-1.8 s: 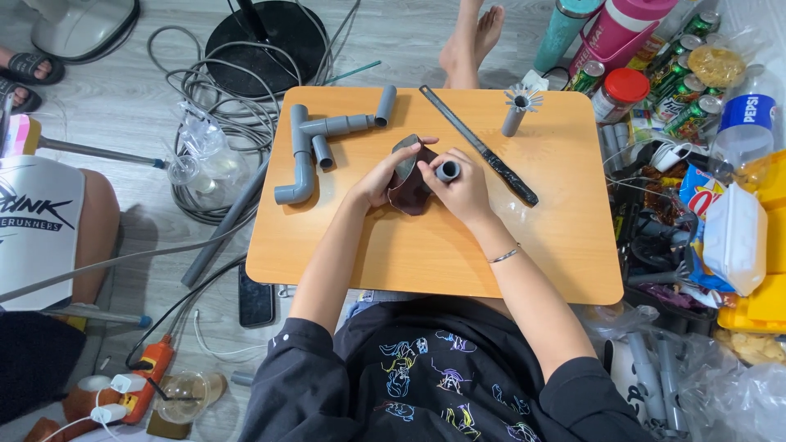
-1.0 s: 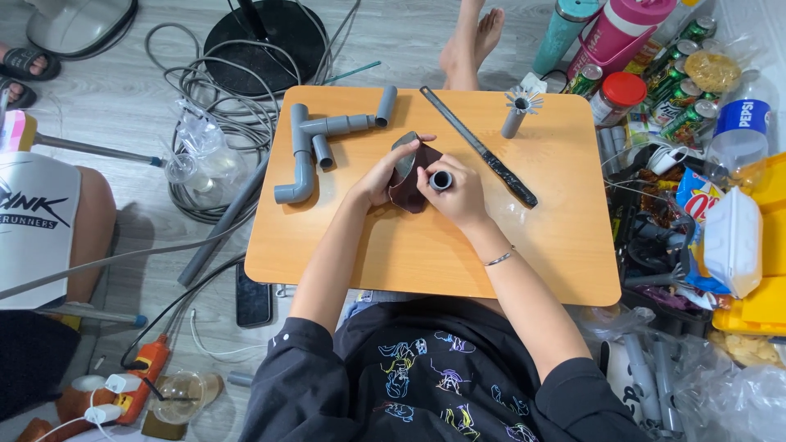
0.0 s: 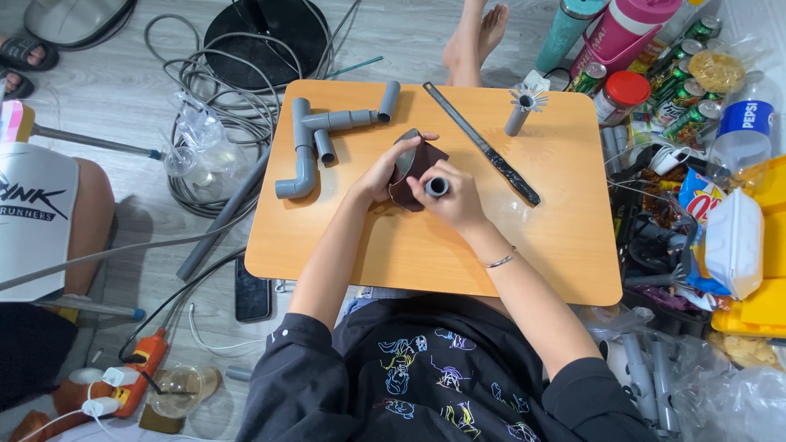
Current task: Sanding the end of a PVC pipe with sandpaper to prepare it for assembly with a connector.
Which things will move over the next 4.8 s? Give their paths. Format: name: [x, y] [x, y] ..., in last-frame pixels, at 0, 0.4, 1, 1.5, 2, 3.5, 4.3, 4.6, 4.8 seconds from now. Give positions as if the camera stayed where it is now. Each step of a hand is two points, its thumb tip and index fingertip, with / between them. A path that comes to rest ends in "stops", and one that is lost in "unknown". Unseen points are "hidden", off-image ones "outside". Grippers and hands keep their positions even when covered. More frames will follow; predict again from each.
short gray PVC pipe: [435, 187] [442, 181] [447, 175] [435, 185] [478, 139] [434, 162] [447, 154] [449, 147] [472, 136]
folded dark brown sandpaper: [414, 171] [415, 169] [415, 170] [413, 167] [417, 168] [413, 172] [425, 165] [427, 160] [444, 146]
left hand: [417, 137]/[432, 132] [412, 133]/[430, 129] [403, 138]/[430, 132] [398, 136]/[428, 132] [401, 136]/[432, 137] [409, 130]/[423, 136] [413, 172]/[415, 144] [416, 169]/[416, 136] [421, 167]/[419, 131]
right hand: [412, 178]/[425, 185] [414, 178]/[427, 183] [421, 167]/[431, 171] [410, 181]/[420, 184] [473, 130]/[478, 132] [423, 167]/[423, 155] [441, 148]/[444, 144] [444, 141]/[445, 134] [471, 128]/[470, 123]

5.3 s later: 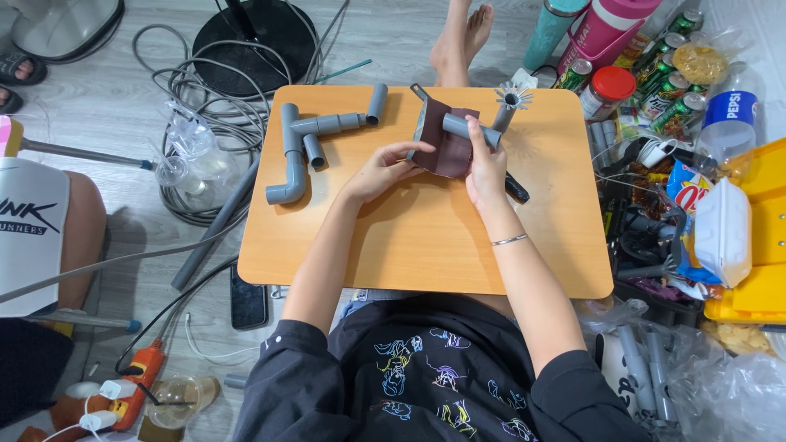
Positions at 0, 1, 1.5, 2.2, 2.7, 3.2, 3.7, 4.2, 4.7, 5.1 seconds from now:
short gray PVC pipe: [472, 131] [475, 129] [473, 128] [473, 129] [472, 129] [475, 127] [448, 142] [428, 154] [434, 145] [427, 149]
folded dark brown sandpaper: [445, 139] [448, 134] [444, 137] [445, 135] [444, 135] [446, 132] [423, 150] [414, 136] [408, 145] [403, 154]
left hand: [412, 163]/[428, 140] [414, 148]/[408, 153] [413, 151]/[410, 156] [415, 150]/[409, 128] [414, 148]/[403, 158] [416, 152]/[404, 154] [408, 147]/[408, 142] [397, 132]/[399, 112] [384, 126]/[403, 116] [393, 136]/[405, 113]
right hand: [467, 119]/[467, 115] [470, 119]/[472, 109] [475, 119]/[471, 112] [476, 120]/[474, 113] [475, 120]/[473, 113] [479, 119]/[477, 111] [445, 133]/[446, 125] [415, 155]/[423, 137] [418, 151]/[428, 128] [414, 157]/[423, 136]

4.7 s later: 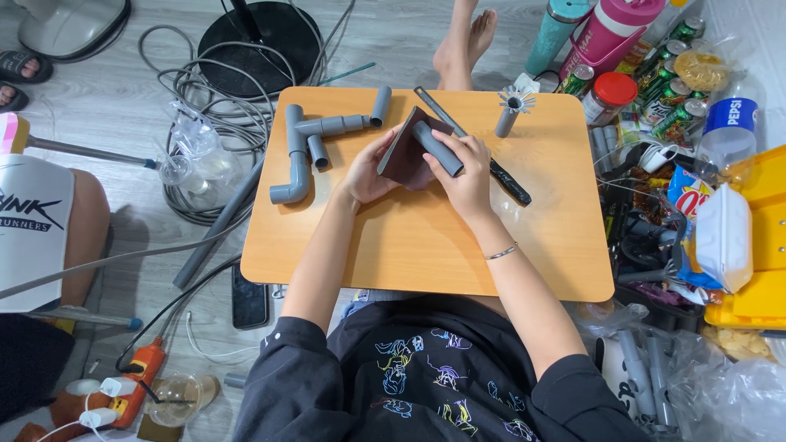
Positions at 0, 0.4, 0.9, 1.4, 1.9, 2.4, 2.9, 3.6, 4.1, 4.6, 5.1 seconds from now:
short gray PVC pipe: [437, 149] [431, 152] [406, 180] [416, 169] [441, 150] [423, 167] [426, 162] [418, 172] [416, 169] [419, 174] [444, 153]
folded dark brown sandpaper: [411, 149] [406, 157] [404, 153] [406, 157] [409, 166] [406, 161] [407, 159] [408, 158] [407, 155] [407, 159] [412, 170]
left hand: [389, 130]/[407, 120] [397, 140]/[409, 117] [386, 127]/[404, 116] [393, 133]/[406, 118] [415, 142]/[422, 121] [407, 139]/[411, 118] [404, 135]/[408, 116] [403, 137]/[409, 118] [409, 135]/[409, 126] [411, 139]/[409, 128] [416, 154]/[420, 137]
right hand: [422, 154]/[432, 132] [418, 161]/[427, 139] [400, 189]/[402, 167] [413, 177]/[422, 155] [431, 156]/[446, 137] [415, 178]/[425, 161] [421, 170]/[429, 154] [413, 177]/[420, 163] [411, 182]/[417, 163] [413, 177]/[420, 161] [436, 156]/[443, 143]

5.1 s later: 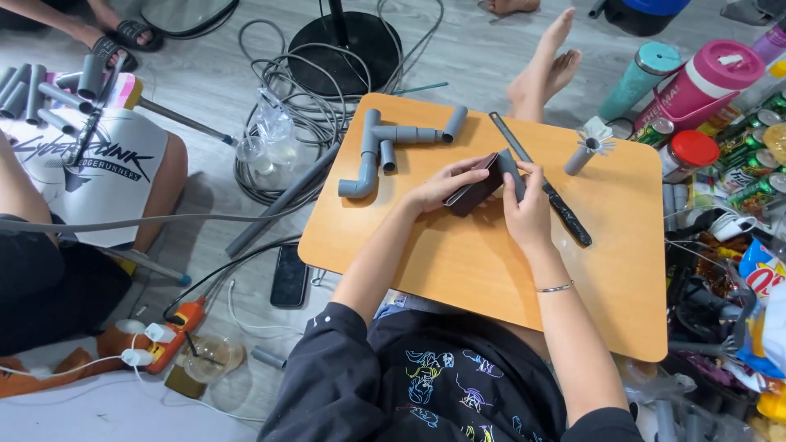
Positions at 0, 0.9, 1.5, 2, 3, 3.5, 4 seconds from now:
short gray PVC pipe: [513, 176] [479, 192] [493, 182] [464, 202] [491, 190] stops
folded dark brown sandpaper: [475, 187] [469, 175] [471, 180] [470, 165] [468, 170] [476, 173] [476, 173]
left hand: [484, 172]/[489, 157] [472, 159]/[471, 150] [475, 161]/[476, 153] [471, 145]/[473, 143] [469, 147]/[471, 141] [484, 155]/[482, 146] [480, 151]/[483, 146]
right hand: [505, 177]/[514, 166] [473, 193]/[481, 180] [485, 186]/[495, 174] [459, 209]/[465, 196] [484, 189]/[492, 182] stops

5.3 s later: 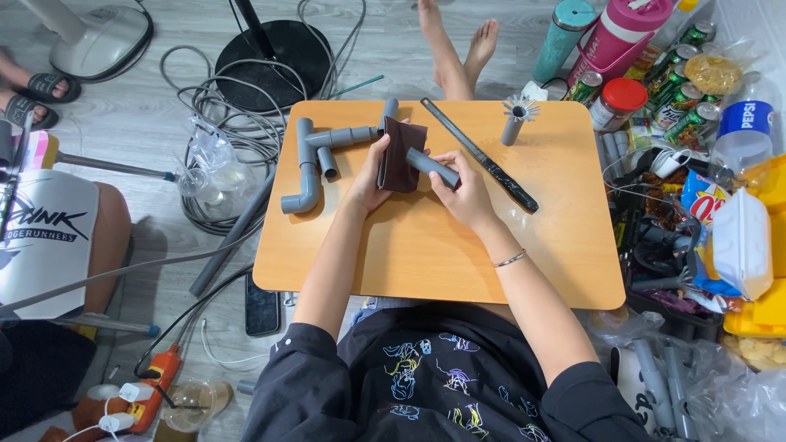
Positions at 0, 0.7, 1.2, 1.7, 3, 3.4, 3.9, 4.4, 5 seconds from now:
short gray PVC pipe: [434, 168] [421, 168] [426, 172] [430, 171] [430, 168] [414, 193] [426, 168] [425, 168] [451, 162]
folded dark brown sandpaper: [402, 155] [409, 157] [409, 159] [413, 164] [410, 158] [405, 157] [410, 158] [411, 157] [367, 139]
left hand: [387, 123]/[410, 125] [400, 133]/[411, 130] [400, 136]/[414, 133] [408, 145]/[413, 129] [401, 137]/[408, 127] [390, 132]/[401, 121] [400, 134]/[404, 128] [400, 135]/[405, 127] [343, 121]/[353, 115]
right hand: [430, 174]/[433, 161] [430, 170]/[425, 161] [428, 172]/[427, 164] [423, 175]/[432, 163] [424, 166]/[432, 161] [411, 199]/[417, 188] [429, 173]/[428, 161] [426, 172]/[428, 162] [453, 162]/[453, 155]

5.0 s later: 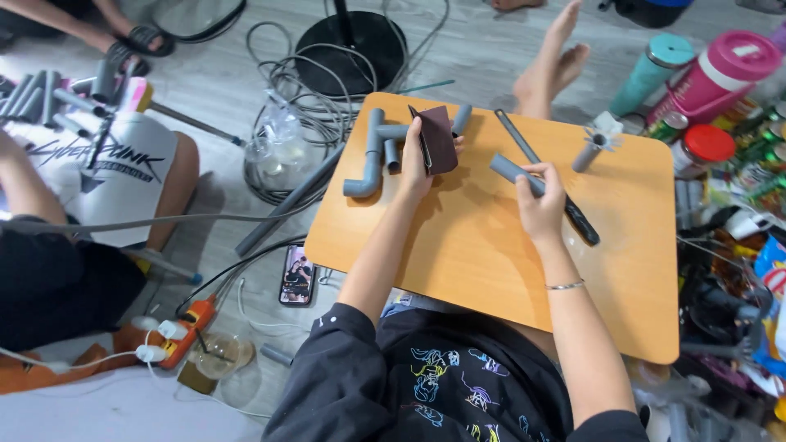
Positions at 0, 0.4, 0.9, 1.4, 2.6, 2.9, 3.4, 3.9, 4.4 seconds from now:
short gray PVC pipe: [518, 176] [516, 177] [510, 173] [502, 180] [504, 178] [496, 183] [500, 174] [519, 166] [487, 185]
folded dark brown sandpaper: [436, 140] [392, 133] [473, 173] [479, 175] [475, 168] [479, 173] [478, 175] [480, 185] [475, 167]
left hand: [418, 119]/[427, 115] [389, 120]/[357, 108] [473, 136]/[473, 139] [475, 136]/[483, 151] [475, 141]/[471, 131] [478, 152]/[478, 140] [472, 147]/[482, 147] [483, 162]/[491, 150] [470, 139]/[473, 133]
right hand: [521, 176]/[522, 169] [521, 177]/[522, 174] [520, 173]/[518, 170] [504, 182]/[501, 175] [503, 180]/[505, 169] [498, 186]/[499, 177] [513, 176]/[507, 169] [520, 167]/[524, 161] [487, 189]/[490, 180]

